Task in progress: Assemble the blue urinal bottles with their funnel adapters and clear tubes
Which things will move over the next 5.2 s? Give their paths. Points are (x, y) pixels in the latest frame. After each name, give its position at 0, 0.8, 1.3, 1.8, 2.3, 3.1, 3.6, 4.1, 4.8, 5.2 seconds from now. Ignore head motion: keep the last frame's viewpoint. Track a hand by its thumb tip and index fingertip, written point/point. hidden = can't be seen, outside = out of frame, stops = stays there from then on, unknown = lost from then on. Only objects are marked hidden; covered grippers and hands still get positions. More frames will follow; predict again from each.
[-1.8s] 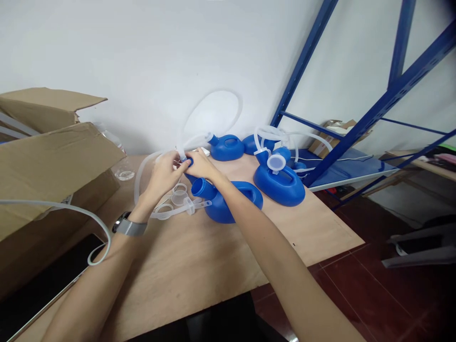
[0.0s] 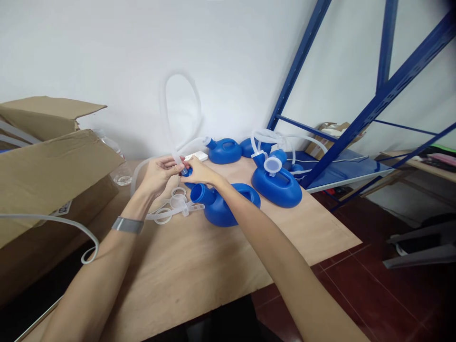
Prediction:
blue funnel adapter with handle: (187, 173) (190, 165) (189, 159) (197, 160) (185, 163) (202, 175) (172, 160) (168, 178) (168, 168) (195, 197)
blue urinal bottle: (229, 204) (229, 204) (229, 204) (229, 204) (229, 204) (230, 206) (223, 202) hidden hidden (232, 178)
clear tube with connector cap: (136, 174) (133, 180) (130, 183) (130, 183) (193, 140) (142, 177) (135, 202) hidden hidden (133, 187)
left hand: (188, 165)/(185, 160) (183, 160)/(178, 160) (199, 169)/(183, 148) (188, 170)/(188, 152) (179, 171)/(179, 152) (210, 186)/(199, 169) (180, 173)/(173, 165) (172, 189)/(161, 167) (173, 180)/(160, 159) (197, 205)/(190, 184)
right hand: (179, 179)/(183, 174) (181, 168)/(187, 158) (200, 133)/(189, 142) (218, 137)/(205, 139) (224, 138)/(219, 143) (248, 148)/(242, 151) (252, 143)/(251, 145) unknown

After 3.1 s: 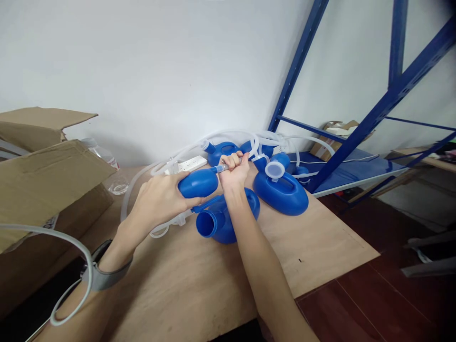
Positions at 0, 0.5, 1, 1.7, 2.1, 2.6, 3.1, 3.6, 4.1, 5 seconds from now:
blue funnel adapter with handle: (197, 184) (161, 169) (159, 188) (153, 180) (180, 215) (208, 206) (203, 218) (203, 221) (202, 226) (208, 225)
blue urinal bottle: (229, 216) (223, 211) hidden hidden (231, 185) stops
clear tube with connector cap: (130, 190) (123, 217) hidden hidden (118, 200) stops
white plastic ring: (159, 230) (159, 230) (159, 230) (159, 230) (159, 230) (159, 230) (165, 235) (175, 220) (184, 226) (190, 230)
left hand: (206, 196)/(194, 177) (170, 184)/(166, 174) (165, 200)/(154, 176) (165, 190)/(152, 168) (190, 220)/(183, 195) (174, 237)/(176, 222) (173, 236)/(180, 224) (177, 222)/(160, 230) (191, 233)/(187, 215) (185, 230)/(182, 221)
right hand: (247, 153)/(240, 157) (252, 147)/(251, 149) unknown

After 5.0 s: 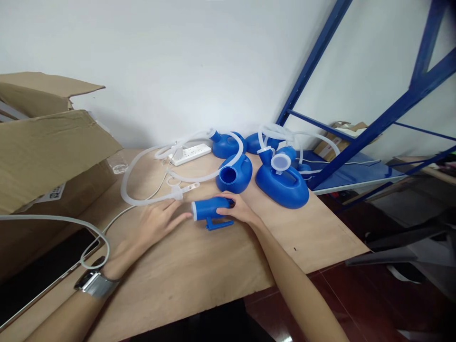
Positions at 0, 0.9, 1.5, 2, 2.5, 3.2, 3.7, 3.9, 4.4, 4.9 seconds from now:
blue urinal bottle: (235, 174) (235, 174) (234, 173) (228, 181) (229, 181) (235, 183) stops
white plastic ring: (172, 181) (172, 181) (176, 176) (169, 173) (200, 173) (206, 176) stops
left hand: (189, 212)/(185, 203) (181, 202)/(174, 210) (178, 185)/(178, 182) (173, 180)/(170, 173) (199, 184)/(209, 161) (212, 186)/(210, 170) (212, 188)/(210, 174) (210, 188)/(214, 176) (207, 188)/(207, 179) (208, 190)/(210, 170)
right hand: (214, 211)/(212, 198) (243, 184)/(257, 169) (221, 184)/(225, 165) (225, 185)/(223, 171) (221, 185)/(220, 172) (229, 181)/(236, 164) (231, 178)/(241, 163) (231, 176)/(241, 164) (233, 176)/(242, 166) (235, 175)/(242, 167)

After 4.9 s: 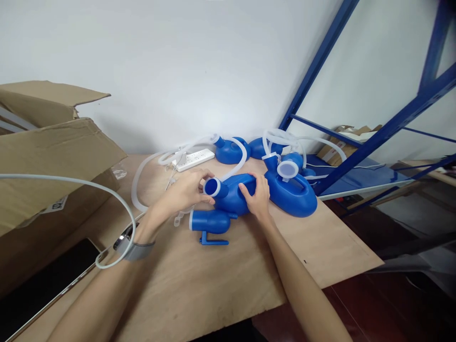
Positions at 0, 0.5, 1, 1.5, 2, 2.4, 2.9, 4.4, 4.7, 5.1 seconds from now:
clear tube with connector cap: (135, 179) (137, 178) (134, 179) (138, 176) (148, 172) (147, 172) (140, 172) (150, 172) stops
left hand: (214, 199)/(215, 178) (192, 190)/(191, 185) (185, 197)/(188, 189) (203, 190)/(196, 184) (211, 187)/(210, 175) (210, 187)/(211, 177) (210, 189)/(219, 172) (221, 182)/(215, 187) (225, 179)/(217, 187) (222, 184)/(218, 189)
right hand: (241, 182)/(248, 174) (243, 183)/(251, 175) (243, 183)/(252, 175) (244, 183)/(252, 175) (244, 184)/(252, 177) (242, 184)/(250, 178) (250, 166)/(240, 180) (226, 185)/(234, 185) (230, 179)/(233, 184) (226, 185)/(234, 183)

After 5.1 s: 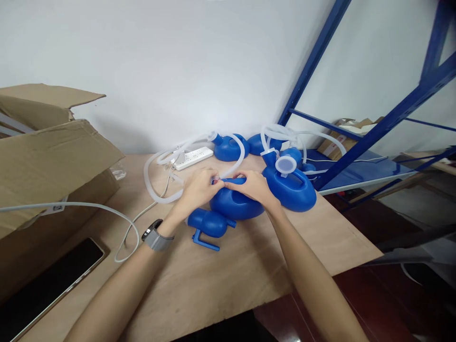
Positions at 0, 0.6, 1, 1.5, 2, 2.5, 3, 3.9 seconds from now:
blue funnel adapter with handle: (209, 222) (209, 222) (209, 222) (209, 222) (209, 222) (209, 222) (209, 222) (202, 214)
blue urinal bottle: (238, 198) (239, 199) (241, 199) (236, 194) (239, 188) stops
clear tube with connector cap: (147, 172) (149, 170) (148, 170) (136, 174) stops
white plastic ring: (184, 219) (184, 219) (184, 219) (184, 219) (184, 219) (184, 219) (184, 219) (190, 207)
white plastic ring: hidden hidden hidden (209, 169) (218, 182) stops
clear lid with strap: (187, 204) (187, 204) (187, 204) (187, 204) (187, 201) (162, 199) (170, 202) (186, 205)
right hand: (223, 183)/(232, 180) (223, 184)/(229, 182) (220, 181)/(230, 181) (227, 168)/(238, 172) (199, 190)/(191, 190) (183, 186)/(184, 179) unknown

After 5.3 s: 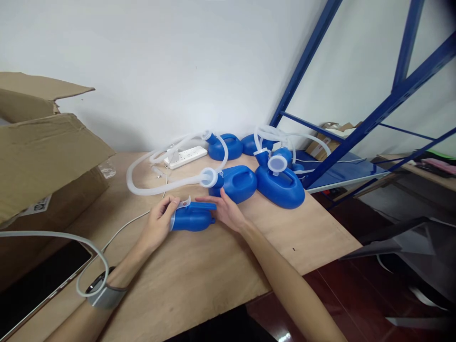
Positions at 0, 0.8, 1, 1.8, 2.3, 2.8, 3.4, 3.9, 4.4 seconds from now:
blue funnel adapter with handle: (192, 219) (198, 225) (198, 227) (200, 225) (202, 229) stops
white plastic ring: (173, 220) (182, 231) (184, 236) (190, 233) (193, 236) (194, 237) (196, 239) stops
clear lid with strap: (172, 219) (180, 232) (181, 237) (184, 235) (185, 238) (184, 238) (187, 241) stops
left hand: (182, 198)/(178, 210) (191, 210)/(182, 218) (194, 212)/(182, 221) (193, 211)/(185, 220) (193, 212)/(179, 224) (189, 214)/(179, 226) (194, 215)/(182, 227) (191, 218)/(189, 220) (188, 220)/(191, 220)
right hand: (216, 186)/(193, 205) (198, 206)/(197, 206) (194, 214)/(200, 209) (195, 215)/(190, 208) (193, 218)/(188, 211) (189, 220)/(187, 209) (195, 219)/(187, 208) stops

